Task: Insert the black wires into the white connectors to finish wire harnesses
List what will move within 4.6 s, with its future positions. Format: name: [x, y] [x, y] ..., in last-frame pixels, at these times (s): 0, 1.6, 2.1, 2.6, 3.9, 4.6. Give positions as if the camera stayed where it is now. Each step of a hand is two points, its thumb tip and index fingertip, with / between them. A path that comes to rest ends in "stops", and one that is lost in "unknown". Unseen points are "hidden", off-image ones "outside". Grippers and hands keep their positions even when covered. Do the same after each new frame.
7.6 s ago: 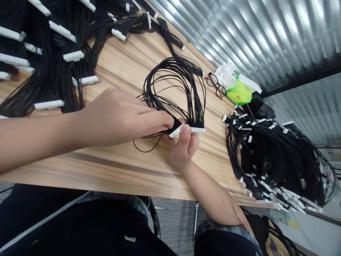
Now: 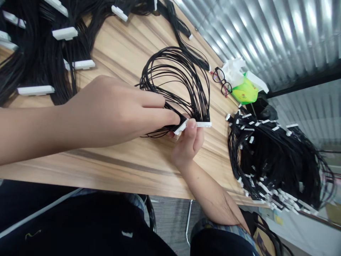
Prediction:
black wire harness with white connectors: [176, 89] [172, 86] [173, 84] [171, 78] [174, 88] [168, 86]
left hand: [158, 111]/[166, 117] [164, 116]/[170, 117] unknown
right hand: [193, 122]/[177, 133] [190, 126]/[173, 128] [191, 122]/[176, 129] [190, 119]/[175, 127] [189, 123]/[175, 134] [178, 126]/[167, 122]

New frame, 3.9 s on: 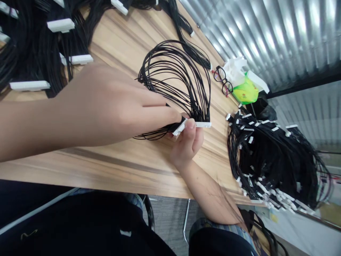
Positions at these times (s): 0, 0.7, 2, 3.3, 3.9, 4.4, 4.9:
black wire harness with white connectors: [176, 85] [169, 84] [171, 87] [170, 88] [171, 90] [165, 86] [177, 92]
right hand: [191, 122]/[176, 133] [178, 125]/[167, 121] [182, 124]/[168, 129] [189, 120]/[173, 129] [183, 121]/[170, 131] [189, 111]/[173, 120] [199, 108]/[188, 120]

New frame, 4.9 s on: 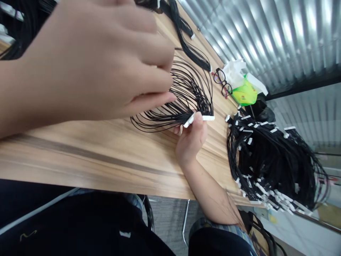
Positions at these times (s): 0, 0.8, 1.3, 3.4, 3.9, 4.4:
black wire harness with white connectors: [178, 94] [173, 98] [160, 107] hidden hidden hidden
left hand: [141, 83]/[142, 83] [171, 116]/[155, 112] [158, 90]/[147, 107] unknown
right hand: [199, 110]/[188, 121] [185, 120]/[169, 135] [169, 118]/[160, 137] unknown

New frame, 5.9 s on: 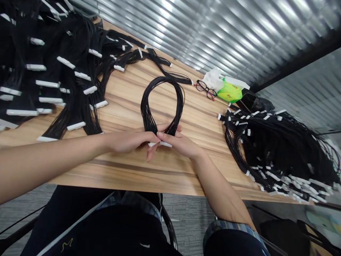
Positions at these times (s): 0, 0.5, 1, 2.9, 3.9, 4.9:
black wire harness with white connectors: [163, 108] [129, 93] [170, 98] [165, 100] [158, 113] [171, 99]
left hand: [160, 138]/[154, 148] [170, 108]/[159, 128] [161, 115]/[163, 127] [157, 110]/[161, 109] [174, 142]/[173, 146] [146, 101]/[145, 106]
right hand: [154, 134]/[149, 150] [153, 129]/[152, 131] [159, 129]/[155, 141] [167, 117]/[169, 116] unknown

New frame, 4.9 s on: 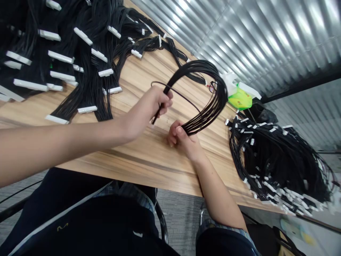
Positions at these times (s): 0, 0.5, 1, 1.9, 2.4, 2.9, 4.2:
black wire harness with white connectors: [194, 96] [200, 117] [175, 103] [161, 99] [168, 105] [193, 102] [198, 100]
left hand: [167, 93]/[165, 99] [186, 125]/[183, 116] [190, 125]/[190, 136] [183, 118]/[182, 118] [183, 109]/[183, 123] [188, 120]/[175, 128] [168, 125]/[183, 133]
right hand: [172, 128]/[171, 139] [159, 133]/[159, 147] [161, 139]/[148, 153] [168, 129]/[168, 140] [176, 127]/[170, 135] [197, 129]/[192, 138] [201, 127]/[193, 134]

